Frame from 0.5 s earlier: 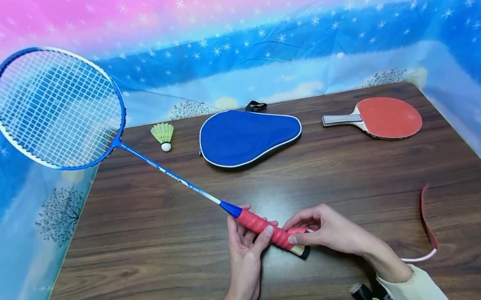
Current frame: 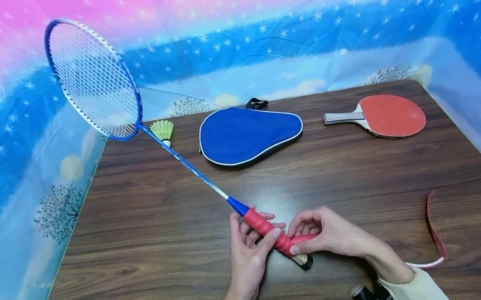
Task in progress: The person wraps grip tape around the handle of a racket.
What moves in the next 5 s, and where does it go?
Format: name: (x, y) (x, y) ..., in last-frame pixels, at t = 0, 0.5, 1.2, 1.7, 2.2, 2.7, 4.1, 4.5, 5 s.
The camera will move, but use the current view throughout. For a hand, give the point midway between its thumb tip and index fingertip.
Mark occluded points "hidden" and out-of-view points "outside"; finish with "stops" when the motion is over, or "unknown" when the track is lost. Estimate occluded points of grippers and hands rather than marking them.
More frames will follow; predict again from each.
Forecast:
blue and white badminton racket: (174, 154) (166, 158) (166, 163) (163, 164) (163, 165) (170, 159) (162, 163) (165, 159) (169, 159)
left hand: (260, 214) (256, 212) (254, 210) (251, 208) (251, 212) (252, 210) stops

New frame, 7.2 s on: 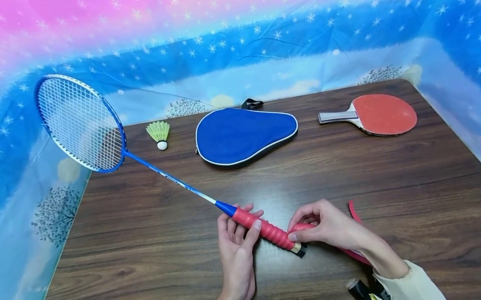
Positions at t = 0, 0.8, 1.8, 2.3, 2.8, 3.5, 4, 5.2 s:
blue and white badminton racket: (159, 172) (150, 170) (156, 172) (154, 170) (153, 163) (155, 168) (155, 167) (148, 164)

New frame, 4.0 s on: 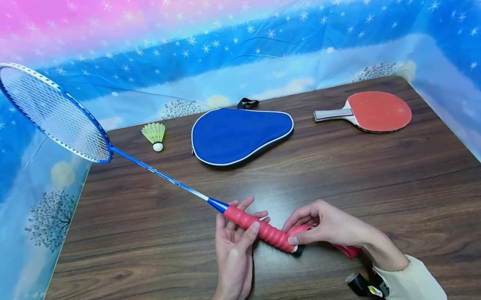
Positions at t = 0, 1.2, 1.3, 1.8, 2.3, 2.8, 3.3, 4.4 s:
blue and white badminton racket: (149, 168) (142, 166) (143, 166) (139, 157) stops

